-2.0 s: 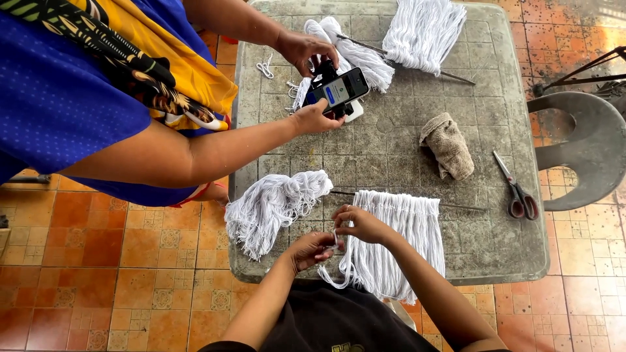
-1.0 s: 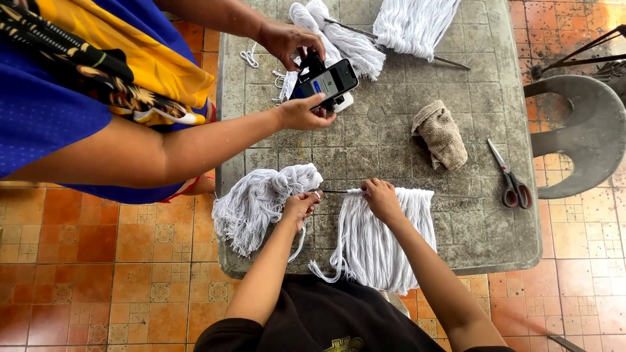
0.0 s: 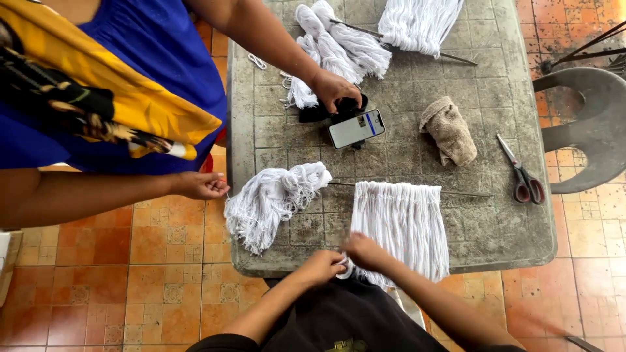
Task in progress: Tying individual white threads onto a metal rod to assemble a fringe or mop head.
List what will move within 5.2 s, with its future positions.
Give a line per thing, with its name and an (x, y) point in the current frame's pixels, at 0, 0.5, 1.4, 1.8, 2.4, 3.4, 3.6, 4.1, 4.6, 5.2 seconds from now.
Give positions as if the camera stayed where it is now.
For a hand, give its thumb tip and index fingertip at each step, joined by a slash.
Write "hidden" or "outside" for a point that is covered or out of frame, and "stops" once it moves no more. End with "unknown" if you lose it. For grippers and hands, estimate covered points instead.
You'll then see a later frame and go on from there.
single white thread: hidden hidden (301, 222) outside (348, 284) (338, 259) (339, 276) (324, 265) (328, 272) (329, 272)
left hand: (344, 269)/(339, 271) (302, 192)/(301, 191) (291, 208)/(295, 195) (292, 203)/(293, 188) (325, 277)/(335, 268) (355, 281)/(348, 288) (334, 282)/(330, 293) (323, 275)/(321, 259) (332, 275)/(324, 263) (327, 274)/(325, 270)
right hand: (347, 250)/(343, 253) (330, 227)/(322, 228) (301, 227)/(302, 226) outside (399, 272)/(403, 263) (355, 274)/(344, 268) (353, 263)/(343, 258) (340, 259)/(332, 251) (341, 261)/(333, 253) (350, 256)/(341, 249)

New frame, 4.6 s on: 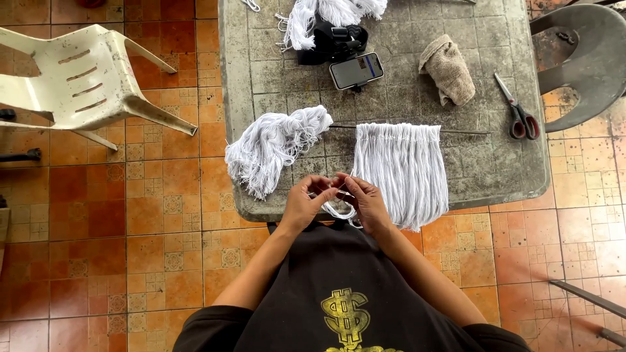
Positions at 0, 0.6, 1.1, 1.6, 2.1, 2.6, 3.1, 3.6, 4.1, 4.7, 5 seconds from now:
single white thread: (335, 190) (334, 193) (333, 192) (336, 191) (328, 185) (329, 177) (327, 176) (329, 175) (330, 167) (322, 178) (318, 195)
left hand: (339, 190)/(330, 182) (333, 194)/(330, 192) (332, 190)/(326, 189) (348, 199)/(345, 199) (316, 178)/(317, 183) (330, 175)/(330, 176) (325, 175)/(323, 166) (327, 173)/(326, 161) (328, 174)/(335, 174) (323, 174)/(327, 176) (323, 181)/(328, 184)
right hand: (346, 178)/(338, 173) (355, 176)/(345, 172) (354, 174)/(344, 170) (353, 173)/(344, 169) (341, 180)/(335, 175) (326, 184)/(319, 182) (323, 181)/(316, 184) (328, 175)/(323, 175) (331, 170)/(324, 170) (324, 169)/(318, 173) (349, 148)/(337, 148)

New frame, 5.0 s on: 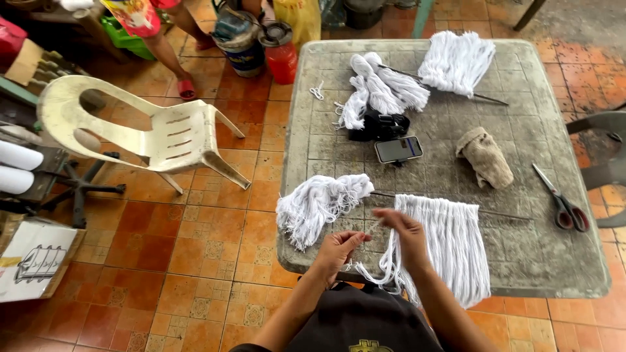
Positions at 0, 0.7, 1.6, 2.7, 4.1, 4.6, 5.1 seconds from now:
single white thread: (357, 246) (362, 222) (358, 218) (359, 222) (387, 227) (385, 235) (380, 246)
left hand: (364, 234)/(368, 238) (327, 212)/(323, 215) (346, 201)/(352, 199) (350, 223)/(350, 223) (385, 229)/(383, 230) (385, 231)/(389, 226) (378, 233)/(375, 241)
right hand: (389, 210)/(378, 208) (417, 232)/(410, 231) (368, 222)/(370, 222) (362, 219)/(365, 220) (383, 228)/(385, 227) (389, 233)/(390, 235) (385, 235)/(388, 244)

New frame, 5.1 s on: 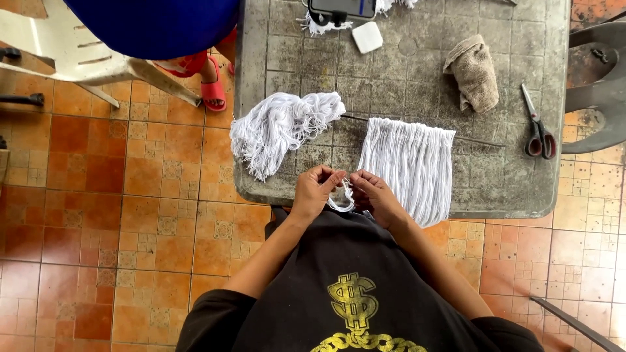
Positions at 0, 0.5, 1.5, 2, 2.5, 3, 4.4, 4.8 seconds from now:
single white thread: hidden hidden hidden hidden hidden hidden (326, 151) (372, 166)
left hand: (344, 172)/(340, 180) (346, 172)/(342, 180) (329, 164)/(331, 173) (334, 175)/(328, 177) (346, 167)/(347, 164) (313, 128)/(315, 125) (361, 166)/(383, 180) (364, 162)/(376, 162)
right hand: (352, 174)/(354, 185) (350, 173)/(345, 179) (349, 179)/(349, 180) (332, 180)/(337, 179) (339, 185)/(341, 194) (427, 138)/(414, 148) (395, 228)/(385, 230) (360, 170)/(360, 180)

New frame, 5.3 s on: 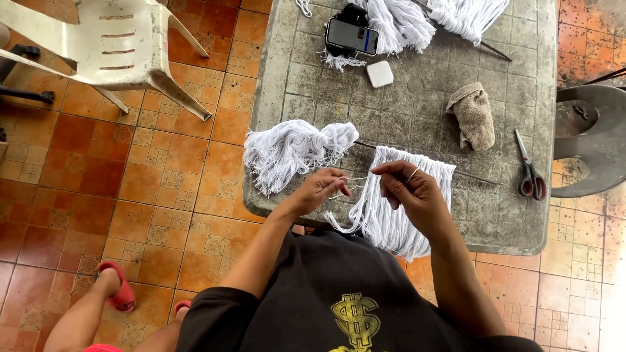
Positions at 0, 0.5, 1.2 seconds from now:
left hand: (342, 183)/(347, 195) (314, 191)/(314, 205) (324, 190)/(320, 190)
right hand: (387, 177)/(377, 173) (446, 174)/(437, 169) (432, 172)/(417, 176)

